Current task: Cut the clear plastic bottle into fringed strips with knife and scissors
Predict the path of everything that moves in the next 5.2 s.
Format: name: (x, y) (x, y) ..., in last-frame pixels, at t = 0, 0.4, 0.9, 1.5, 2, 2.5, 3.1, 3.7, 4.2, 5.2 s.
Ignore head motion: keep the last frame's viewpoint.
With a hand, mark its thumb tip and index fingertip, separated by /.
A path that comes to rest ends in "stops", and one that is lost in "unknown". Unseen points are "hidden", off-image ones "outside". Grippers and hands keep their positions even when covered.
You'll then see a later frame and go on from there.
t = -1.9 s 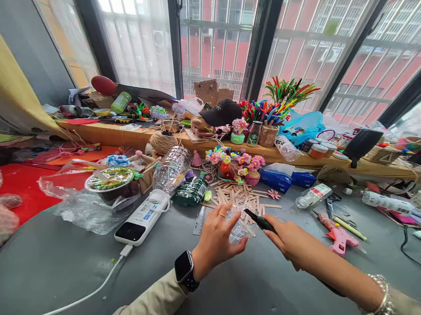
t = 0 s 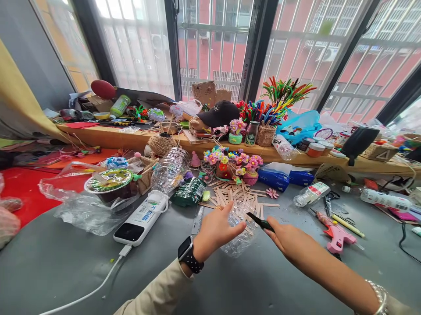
black utility knife: (264, 225) (284, 231) (269, 225) (262, 220) (261, 217) (262, 220) (257, 215) stops
left hand: (245, 224)/(235, 202) (242, 220)/(231, 200) (248, 226)/(237, 202) (234, 227)/(243, 219) (235, 229)/(244, 222) (231, 225)/(240, 219) (233, 228)/(242, 222) stops
right hand: (266, 229)/(266, 230) (287, 237)/(286, 242) (272, 228)/(272, 231) (265, 223)/(263, 226) (264, 221)/(263, 223) (265, 224)/(265, 226) (260, 219)/(259, 221) (261, 218)/(259, 220) (261, 221)/(261, 225) (261, 222)/(260, 226)

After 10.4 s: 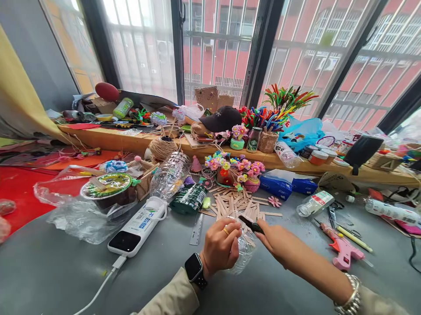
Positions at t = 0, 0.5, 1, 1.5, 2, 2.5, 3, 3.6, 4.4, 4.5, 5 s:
clear plastic bottle section: (243, 248) (244, 250) (242, 248) (244, 245) (239, 204) (228, 208) (201, 196) (221, 194) (229, 228) (229, 228) (231, 223)
black utility knife: (255, 227) (262, 234) (259, 232) (278, 235) (279, 217) (280, 225) (258, 236) (274, 230) (269, 250) (268, 250) (264, 243)
pile of wooden craft sticks: (239, 206) (239, 206) (239, 206) (239, 206) (239, 206) (239, 206) (240, 208) (245, 204) (248, 205) stops
left hand: (234, 240)/(244, 237) (236, 242)/(246, 238) (235, 240)/(244, 235) (232, 249)/(246, 240) (235, 230)/(218, 199) (222, 217)/(208, 196) (179, 202)/(196, 194) (211, 195)/(207, 190) (231, 234)/(216, 210) (231, 233)/(216, 210) (235, 236)/(219, 207)
right hand: (261, 234)/(259, 233) (263, 238)/(262, 239) (266, 240)/(263, 240) (259, 220)/(264, 219) (261, 208)/(270, 207) (269, 210)/(271, 210) (245, 225)/(245, 219) (263, 214)/(264, 212) (263, 246)/(257, 228) (264, 247)/(257, 228) (260, 241)/(254, 224)

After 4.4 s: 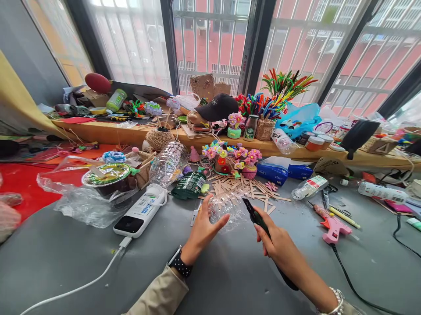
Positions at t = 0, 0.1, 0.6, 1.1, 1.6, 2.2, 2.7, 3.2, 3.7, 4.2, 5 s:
black utility knife: (262, 227) (261, 227) (257, 222) (255, 217) (255, 216) (256, 218) (255, 217) (257, 220) (254, 215) (267, 225) (261, 224)
left hand: (227, 215)/(213, 195) (226, 214)/(213, 195) (231, 217)/(215, 192) (227, 214)/(216, 194) (228, 216)/(216, 194) (224, 213)/(214, 195) (230, 219)/(214, 194) (229, 219)/(216, 196) (229, 220)/(216, 197) (229, 223)/(216, 198) (230, 226)/(218, 199)
right hand: (256, 224)/(252, 209) (257, 225)/(252, 209) (253, 220)/(249, 206) (253, 218)/(247, 204) (252, 216)/(247, 203) (253, 219)/(247, 203) (252, 218)/(246, 204) (253, 218)/(246, 205) (253, 218)/(248, 204) (262, 224)/(257, 210) (256, 225)/(250, 212)

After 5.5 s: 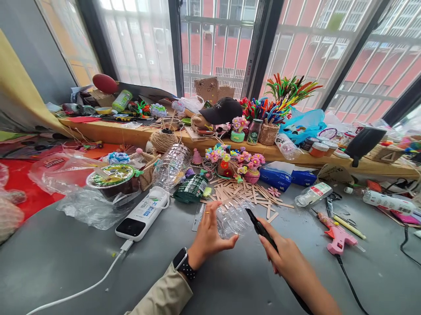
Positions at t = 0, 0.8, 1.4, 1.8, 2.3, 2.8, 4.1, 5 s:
black utility knife: (264, 234) (260, 226) (259, 226) (262, 229) (265, 227) (263, 231) (263, 231) (261, 226)

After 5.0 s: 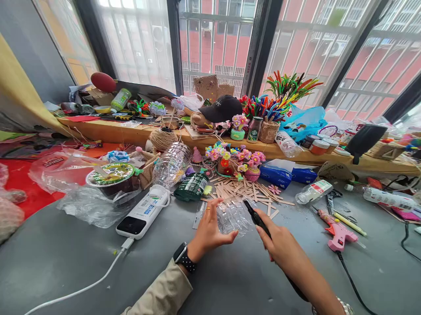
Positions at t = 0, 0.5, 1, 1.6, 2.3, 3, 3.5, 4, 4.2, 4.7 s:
black utility knife: (261, 225) (259, 224) (266, 233) (270, 237) (270, 230) (272, 231) (270, 234) (267, 231) stops
left hand: (234, 232)/(224, 201) (231, 228)/(221, 200) (235, 234)/(225, 203) (236, 237)/(227, 204) (237, 231)/(229, 205) (250, 225)/(241, 199) (246, 231)/(238, 198) (245, 233)/(237, 201) (245, 231)/(236, 201) (245, 230)/(234, 201)
right hand: (261, 229)/(254, 214) (259, 226)/(252, 213) (263, 231)/(256, 217) (266, 236)/(258, 219) (262, 225)/(258, 210) (270, 233)/(260, 216) (269, 237)/(260, 219) (267, 233)/(257, 217) stops

